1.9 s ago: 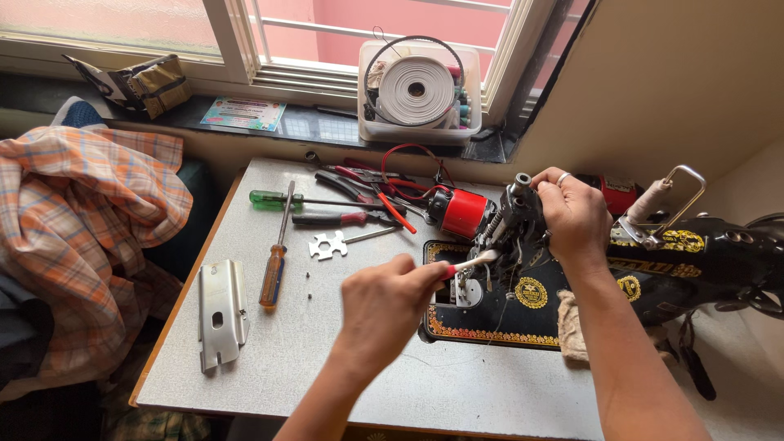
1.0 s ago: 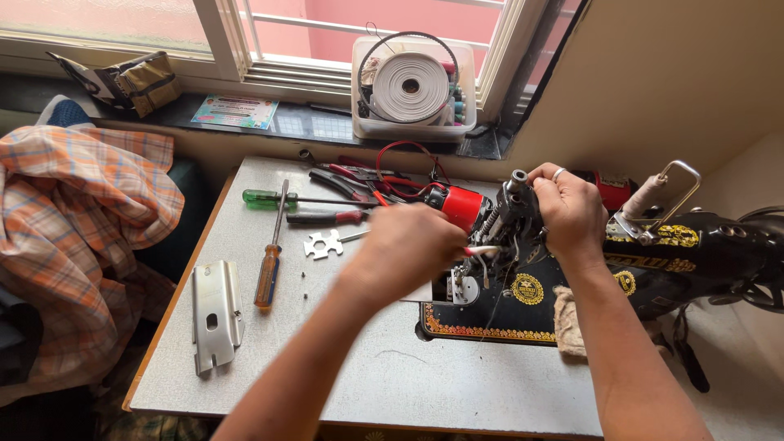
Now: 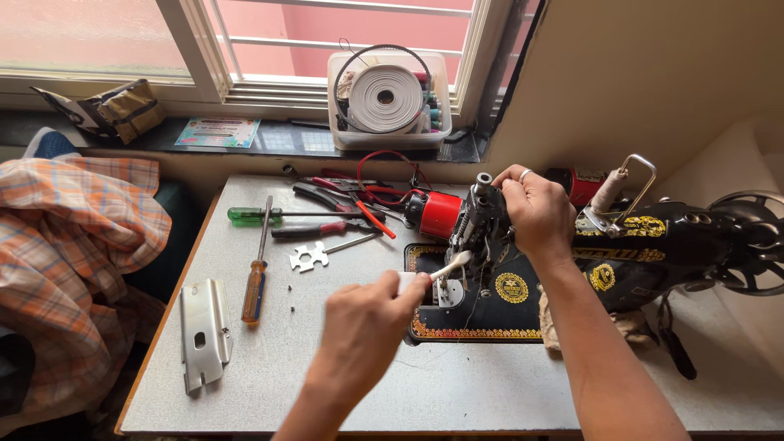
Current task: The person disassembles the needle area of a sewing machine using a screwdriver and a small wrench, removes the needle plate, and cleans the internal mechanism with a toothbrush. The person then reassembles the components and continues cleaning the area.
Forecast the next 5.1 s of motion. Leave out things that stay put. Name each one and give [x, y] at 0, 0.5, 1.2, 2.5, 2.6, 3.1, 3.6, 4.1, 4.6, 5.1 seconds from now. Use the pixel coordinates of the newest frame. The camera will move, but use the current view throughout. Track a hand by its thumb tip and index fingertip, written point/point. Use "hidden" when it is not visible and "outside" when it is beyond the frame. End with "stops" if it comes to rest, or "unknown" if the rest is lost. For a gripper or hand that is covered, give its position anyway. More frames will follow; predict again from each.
red and white toothbrush: [439, 273] [431, 284] [440, 273] [429, 316] [387, 331] [435, 271] [425, 246] [434, 245] [446, 231] [444, 195]
left hand: [405, 296]/[417, 279] [417, 301]/[423, 286] [413, 297]/[432, 277] [418, 344]/[423, 323] [382, 349]/[383, 329] [427, 298]/[428, 276] [414, 262]/[421, 241] [426, 244]/[429, 241] [436, 236]/[439, 231] [439, 193]/[420, 179]

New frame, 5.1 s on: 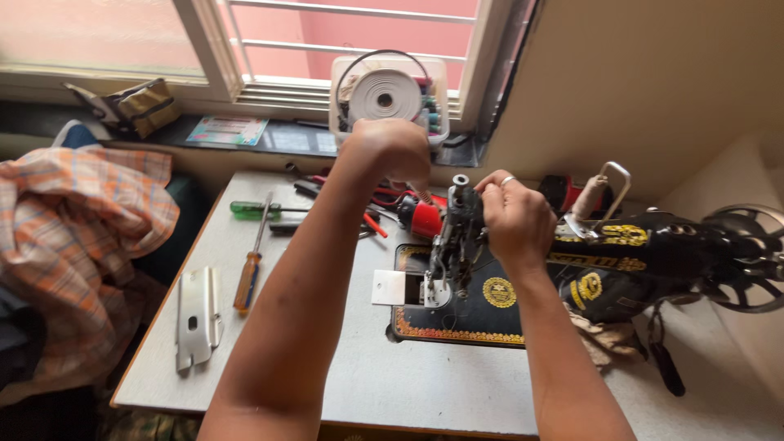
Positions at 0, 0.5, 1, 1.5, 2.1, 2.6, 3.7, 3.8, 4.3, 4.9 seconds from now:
red and white toothbrush: [425, 195] [423, 302] [410, 286] [422, 310] [422, 279] [420, 282] [402, 344] [480, 414] [468, 397] [331, 329]
left hand: [420, 193]/[403, 179] [419, 307]/[414, 302] [400, 302]/[402, 288] [414, 340]/[410, 309] [418, 311]/[414, 283] [413, 311]/[411, 286] [381, 379]/[396, 351] [418, 425]/[441, 394] [425, 422]/[444, 392] [326, 364]/[326, 333]

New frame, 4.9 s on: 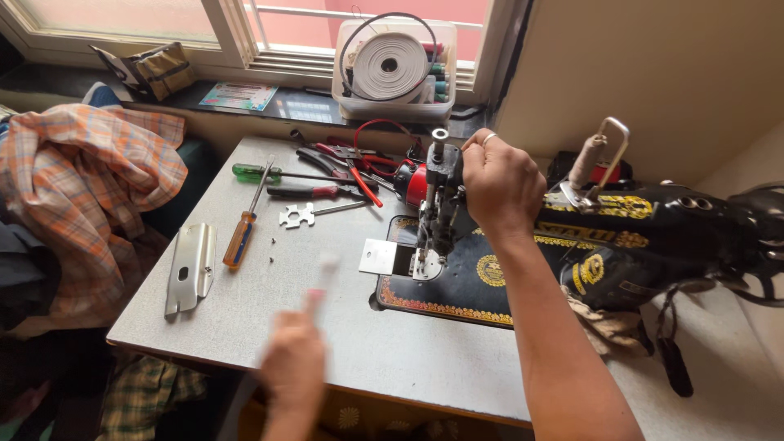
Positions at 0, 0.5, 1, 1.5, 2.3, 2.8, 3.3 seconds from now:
red and white toothbrush: [317, 292] [366, 281] [325, 341] [312, 377] [326, 232] [388, 235] [293, 262]
left hand: [308, 324]/[312, 295] [351, 304]/[354, 286] [312, 368]/[313, 342] [263, 399]/[272, 367] [308, 255]/[308, 230] [351, 250]/[366, 230] [277, 280]/[281, 270]
right hand: [477, 141]/[469, 150] [477, 142]/[469, 152] [480, 141]/[470, 149] [483, 140]/[476, 148] [470, 146]/[466, 149] [454, 152]/[447, 159] [479, 141]/[471, 146]

